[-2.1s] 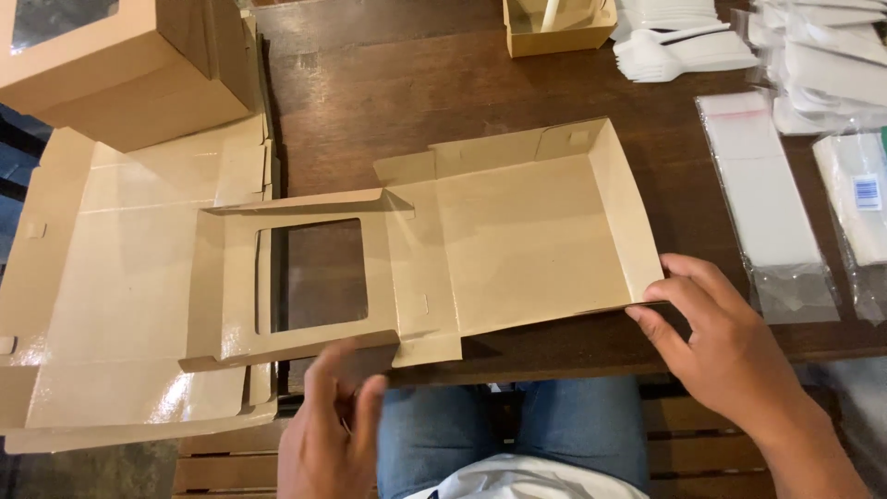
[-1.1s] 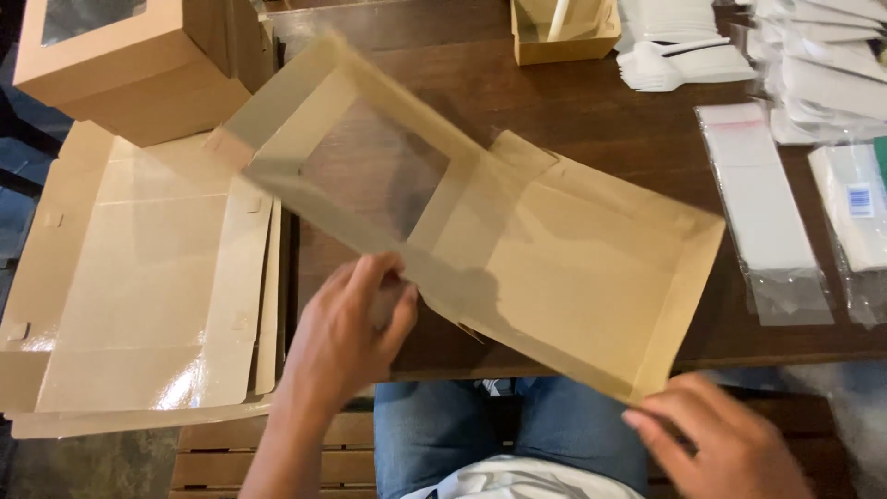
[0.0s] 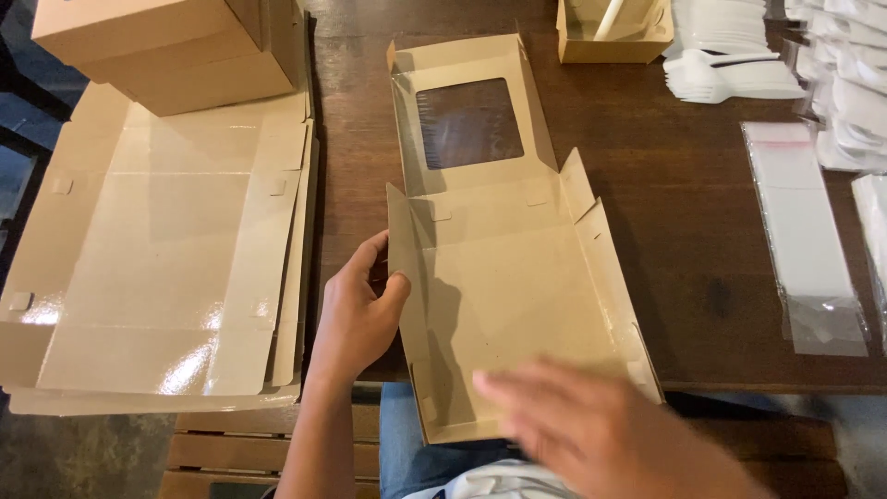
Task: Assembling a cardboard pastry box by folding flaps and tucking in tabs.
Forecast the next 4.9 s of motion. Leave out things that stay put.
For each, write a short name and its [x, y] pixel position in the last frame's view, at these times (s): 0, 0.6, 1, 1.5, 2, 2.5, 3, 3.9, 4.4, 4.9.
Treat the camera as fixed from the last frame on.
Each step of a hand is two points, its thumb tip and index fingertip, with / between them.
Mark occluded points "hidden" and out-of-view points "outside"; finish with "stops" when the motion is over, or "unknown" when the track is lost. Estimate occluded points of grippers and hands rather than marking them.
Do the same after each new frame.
brown cardboard pastry box with window lid: [499, 249] [493, 261] [497, 267] [502, 243] [490, 244] [499, 231] [506, 237] [535, 277] [554, 302] [587, 289]
left hand: [394, 280]/[404, 234] [396, 284]/[400, 238] [407, 274]/[401, 226] [442, 231]/[402, 204] [404, 165]/[360, 169] [411, 240]/[408, 147] [420, 259]/[430, 167] [435, 294]/[407, 220] [429, 288]/[406, 204] [453, 293]/[429, 235]
right hand: [511, 401]/[477, 353] [425, 200]/[413, 206] [493, 175]/[451, 160] [562, 184]/[560, 165] [571, 179]/[556, 158] [588, 178]/[585, 147] [572, 205]/[573, 166] [575, 218]/[581, 204] [614, 220]/[598, 216] [696, 190]/[693, 156]

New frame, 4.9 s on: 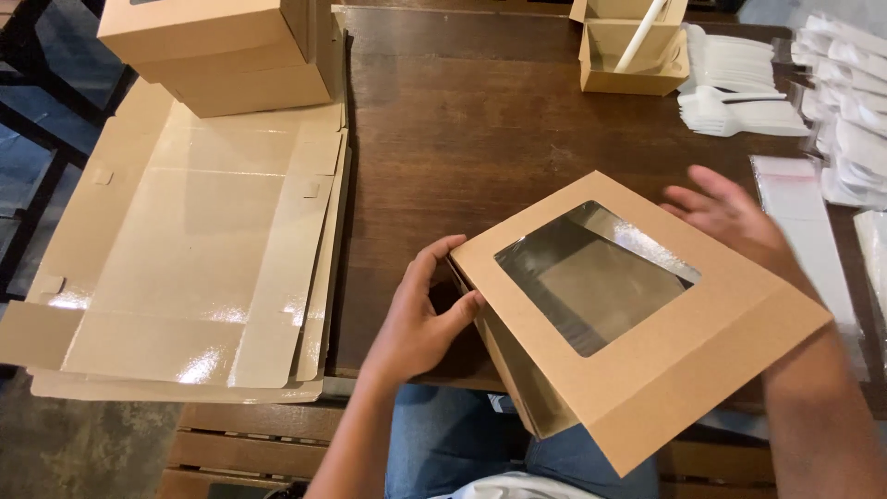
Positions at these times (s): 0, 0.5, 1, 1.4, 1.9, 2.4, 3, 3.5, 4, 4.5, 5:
brown cardboard pastry box with window lid: [610, 298] [574, 256] [577, 218] [571, 218] [567, 209] [561, 200] [559, 203] [548, 199] [558, 201] [564, 192] [564, 198]
left hand: [481, 296]/[458, 240] [497, 332]/[449, 292] [513, 341]/[531, 317] [524, 318]/[536, 293] [544, 325]/[571, 311] [555, 327]/[571, 290] [528, 331]/[545, 327] [500, 342]/[535, 336] [485, 333]/[508, 337] [507, 322]/[527, 299] [621, 272]/[648, 185]
right hand: [712, 212]/[707, 181] [683, 377]/[683, 312] [690, 298]/[726, 266] [560, 359]/[544, 340] [563, 351]/[583, 311] [567, 351]/[587, 304] [559, 347]/[580, 299] [560, 339]/[603, 281] [554, 339]/[622, 282] stops

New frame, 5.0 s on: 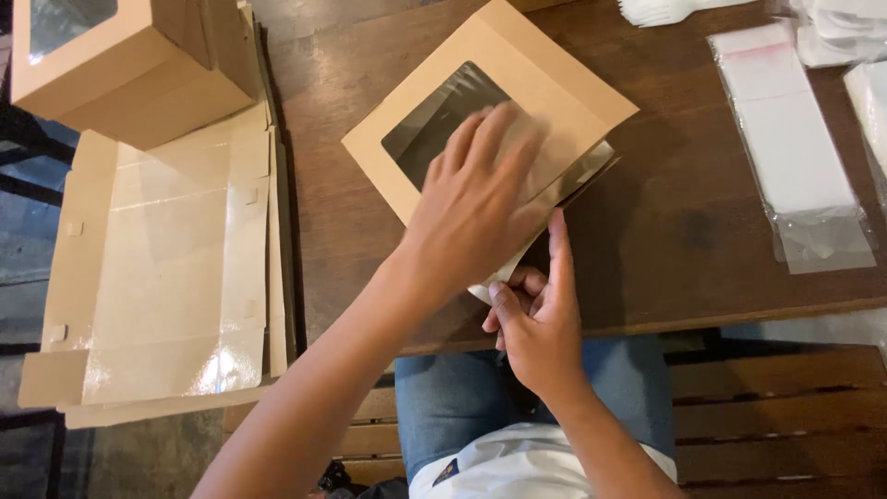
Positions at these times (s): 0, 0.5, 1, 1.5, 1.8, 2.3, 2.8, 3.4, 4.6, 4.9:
brown cardboard pastry box with window lid: [478, 146] [483, 147] [484, 149] [447, 148] [400, 181] [391, 196] [398, 190] [438, 134] [437, 113] [450, 101]
left hand: [555, 210]/[550, 110] [384, 82]/[345, 71] [395, 84]/[390, 124] [278, 101]/[320, 121] [256, 154]/[292, 148] [253, 177]/[290, 146] [302, 170]/[277, 173] [471, 285]/[470, 248] [478, 240]/[476, 235] [454, 245]/[470, 231]
right hand: [502, 288]/[563, 218] [511, 288]/[558, 208] [508, 292]/[510, 230] [507, 289]/[490, 230] [507, 285]/[481, 242] [507, 281]/[477, 240] [504, 274]/[486, 232] [509, 264]/[484, 236] [497, 245]/[513, 190] [493, 241]/[510, 189]

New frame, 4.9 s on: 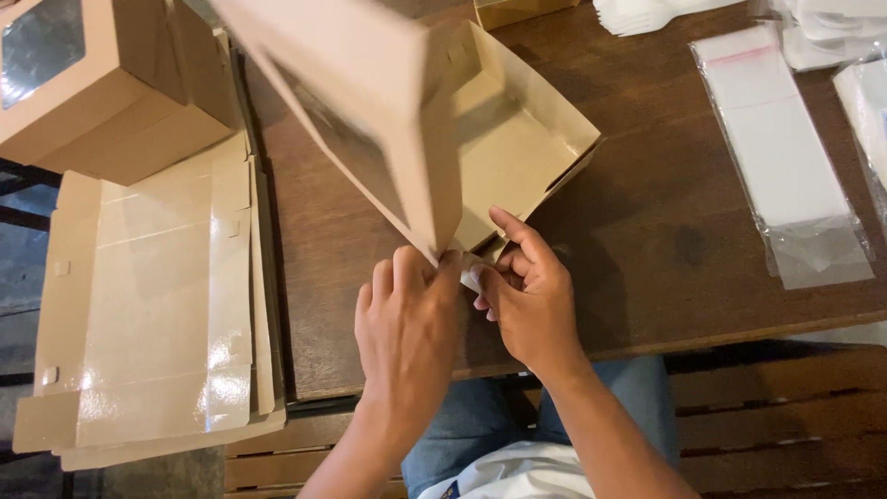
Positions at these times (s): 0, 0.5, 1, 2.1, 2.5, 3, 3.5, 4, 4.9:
brown cardboard pastry box with window lid: [423, 132] [452, 127] [469, 128] [392, 151] [384, 180] [468, 156] [493, 147] [504, 147] [482, 224]
left hand: [435, 279]/[451, 264] [438, 284]/[446, 273] [447, 287]/[449, 265] [415, 284]/[429, 287] [432, 273]/[430, 272] [426, 280]/[431, 275] [433, 282]/[433, 279] [433, 284]/[431, 291] [399, 295]/[376, 283]
right hand: [476, 270]/[492, 215] [473, 265]/[494, 211] [483, 274]/[489, 209] [353, 225]/[339, 222] [411, 184]/[398, 188] [446, 208]/[432, 214] [512, 181]/[505, 185] [549, 187]/[549, 190] [536, 164]/[555, 177]

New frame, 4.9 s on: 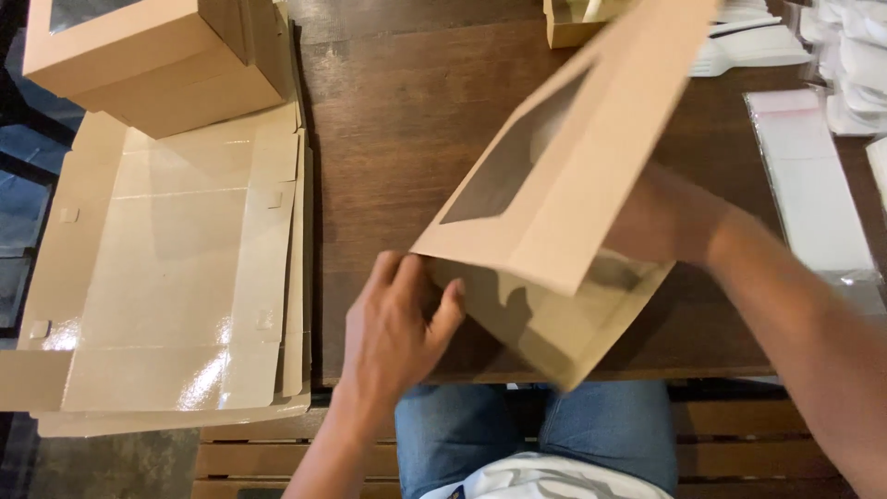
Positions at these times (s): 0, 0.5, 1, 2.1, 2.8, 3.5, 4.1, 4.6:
brown cardboard pastry box with window lid: [554, 229] [490, 236] [449, 234] [461, 193] [456, 197] [461, 203] [438, 223] [429, 243]
left hand: [458, 288]/[431, 272] [368, 249]/[375, 225] [357, 210]/[345, 204] [538, 282]/[532, 275] [540, 277]/[551, 252] [559, 260]/[558, 257] [534, 261]/[541, 256] [550, 249]/[544, 243]
right hand: [617, 178]/[632, 193] [588, 200]/[628, 60] [549, 204]/[554, 194] [604, 154]/[591, 182] [599, 176]/[570, 201] [573, 255]/[563, 264] [566, 278]/[567, 293] [568, 275]/[555, 276]

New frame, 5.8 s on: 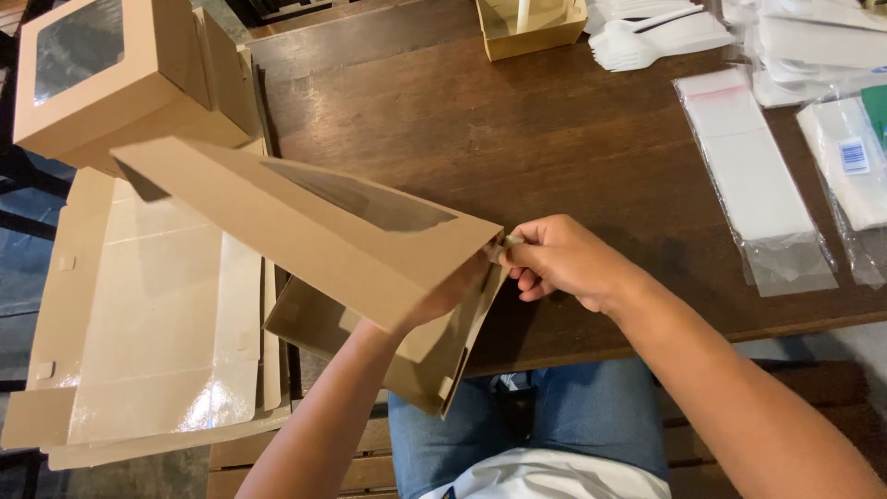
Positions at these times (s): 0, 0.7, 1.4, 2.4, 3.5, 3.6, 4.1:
brown cardboard pastry box with window lid: [374, 270] [374, 269] [375, 259] [362, 239] [364, 234] [364, 227] [368, 214]
left hand: [487, 251]/[485, 250] [491, 262]/[471, 228] [503, 256]/[478, 243] [495, 251]/[484, 271] [492, 249]/[487, 249] [497, 252]/[488, 250] [476, 254]/[478, 253]
right hand: [495, 252]/[503, 268] [489, 236]/[500, 259] [516, 253]/[503, 233] [515, 253]/[500, 236] [494, 253]/[487, 217] [493, 251]/[490, 208] [458, 225]/[499, 130]

